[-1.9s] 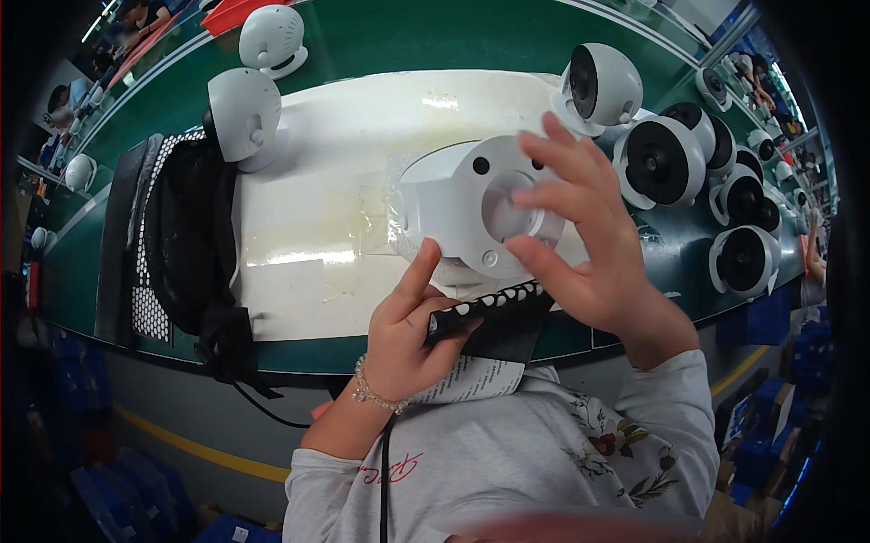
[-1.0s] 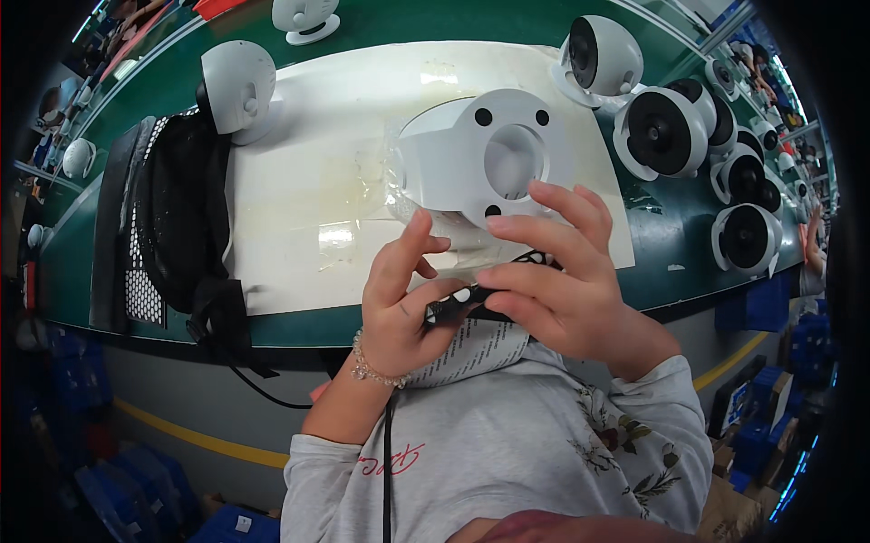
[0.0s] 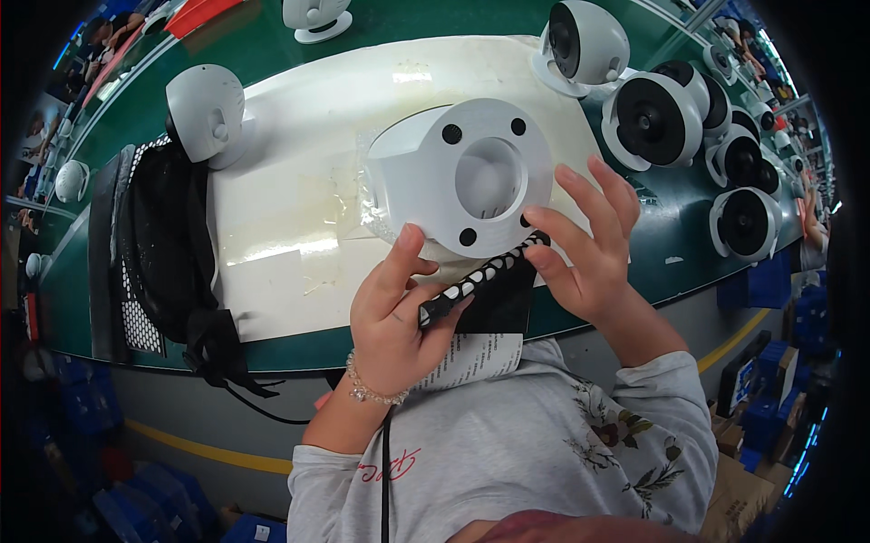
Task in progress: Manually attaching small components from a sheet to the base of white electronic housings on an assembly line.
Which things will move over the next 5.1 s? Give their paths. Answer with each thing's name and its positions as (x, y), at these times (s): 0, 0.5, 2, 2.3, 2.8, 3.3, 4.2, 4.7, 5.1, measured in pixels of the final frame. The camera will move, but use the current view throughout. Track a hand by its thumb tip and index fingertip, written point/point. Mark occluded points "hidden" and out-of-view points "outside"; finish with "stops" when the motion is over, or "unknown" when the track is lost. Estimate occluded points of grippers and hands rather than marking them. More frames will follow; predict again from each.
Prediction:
black adhesive pad sheet: (489, 288) (489, 296) (496, 299) (494, 301) (485, 317) (460, 309) (469, 297) (463, 297) (459, 308)
white round housing with base: (462, 176) (463, 186) outside stops
white round housing with base: (317, 14) (317, 14) (317, 14) outside (454, 189) (460, 163) stops
left hand: (455, 299)/(441, 283) (452, 303)/(440, 291) (442, 330)/(443, 302) (459, 323)/(447, 303) (449, 339)/(435, 323) (413, 332)/(396, 313) (415, 321)/(382, 302) (424, 312)/(408, 316) (442, 314)/(422, 325)
right hand: (535, 246)/(539, 218) (496, 139)/(480, 92) (384, 31)/(398, 7) (428, 8)/outside (481, 133)/(459, 90) (502, 138)/(503, 70) (538, 260)/(541, 208) (523, 267)/(525, 264) (508, 287)/(522, 286)

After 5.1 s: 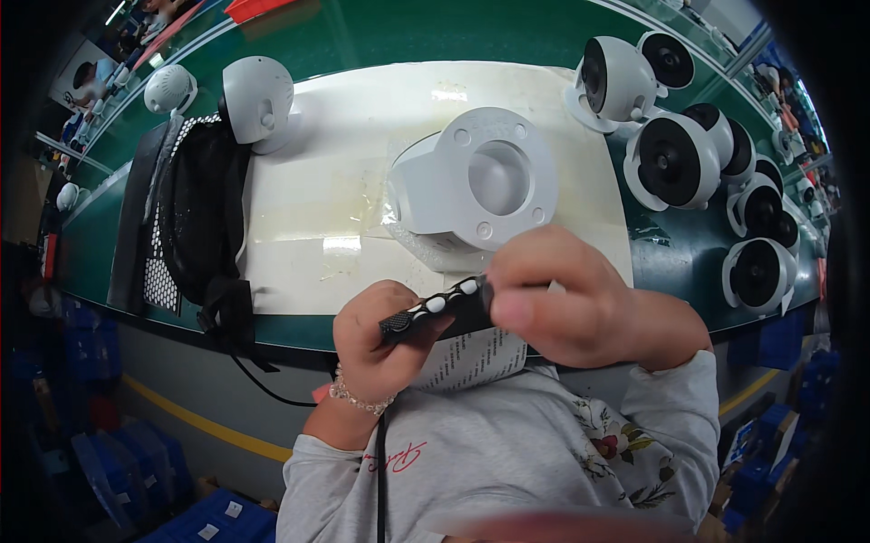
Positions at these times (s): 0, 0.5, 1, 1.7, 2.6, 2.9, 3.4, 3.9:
black adhesive pad sheet: (455, 307) (507, 296) (507, 291) (496, 297) (464, 304) (471, 296) (480, 290) (503, 287)
small black round pad: hidden (511, 94) (505, 108) (463, 143) stops
small black round pad: hidden (531, 44) (529, 62) hidden hidden (483, 237) stops
left hand: (442, 315)/(422, 321) (459, 316)/(472, 286) (462, 305)/(460, 287) (452, 318)/(465, 286) (457, 300)/(453, 281) (456, 301)/(452, 280) (451, 302)/(452, 283) (459, 292)/(454, 280)
right hand: (501, 294)/(501, 283) (540, 140)/(534, 47) (544, 154)/(528, 77) (514, 211)/(505, 171) (473, 309)/(465, 281) (498, 311)/(494, 301) (506, 294)/(502, 277) (552, 228)/(545, 217)

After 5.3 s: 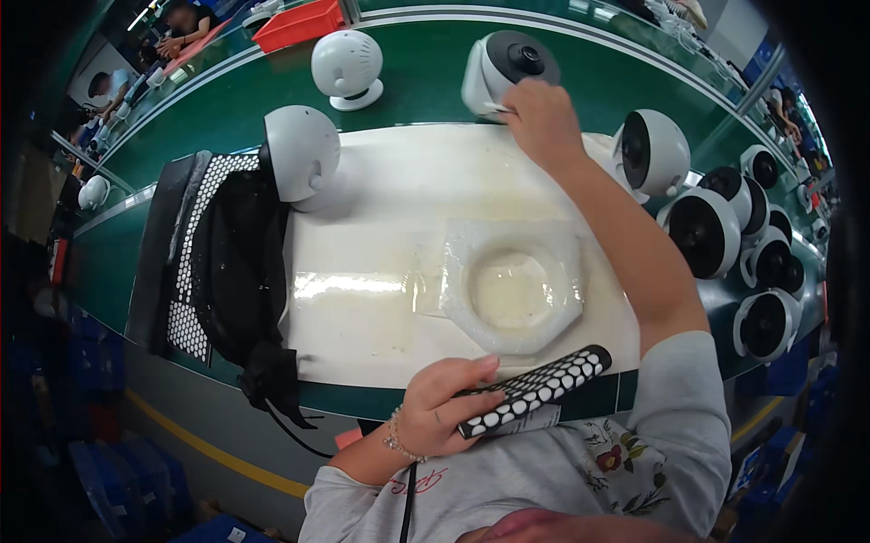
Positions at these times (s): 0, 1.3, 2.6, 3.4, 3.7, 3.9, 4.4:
black adhesive pad sheet: (537, 391) (468, 393) (507, 385) (503, 402) (509, 400) (535, 377) (536, 366)
white round housing with base: (510, 75) (543, 90) stops
white round housing with base: (347, 68) (503, 232) (538, 284) stops
left hand: (484, 407)/(500, 393) (433, 409)/(415, 407) (468, 396)/(449, 393) (491, 403)/(478, 397) (494, 405)/(500, 394) (497, 390)/(497, 378) (489, 383)/(493, 368)
right hand: (506, 115)/(509, 103) (573, 173)/(549, 157) (568, 373)/(575, 364) (539, 401)/(576, 416) (547, 403)/(569, 407) (594, 298)/(660, 224) (589, 247)/(600, 169)

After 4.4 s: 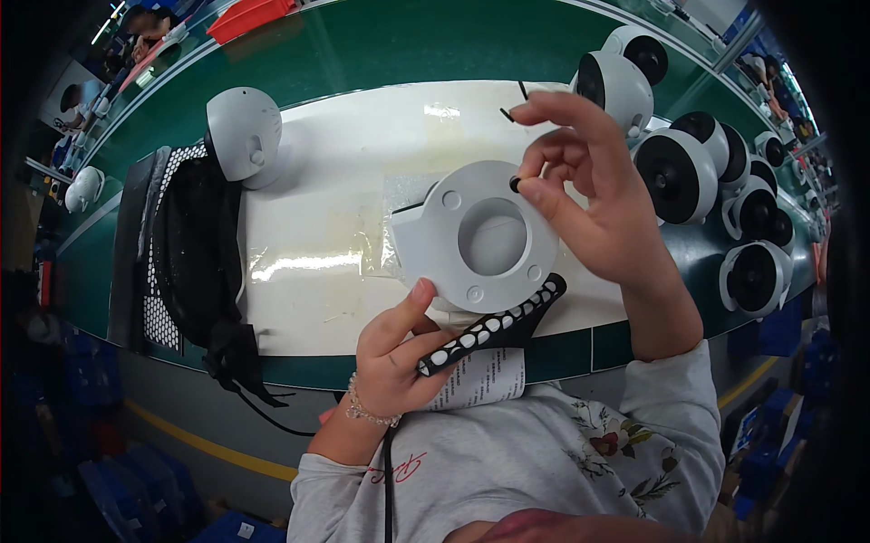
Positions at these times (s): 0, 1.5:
black adhesive pad sheet: (496, 326) (479, 332)
white round housing with base: (476, 236) (455, 250)
small black round pad: (507, 115) (461, 200)
small black round pad: (523, 91) (480, 294)
right hand: (535, 187)/(532, 95) (495, 299)/(504, 286)

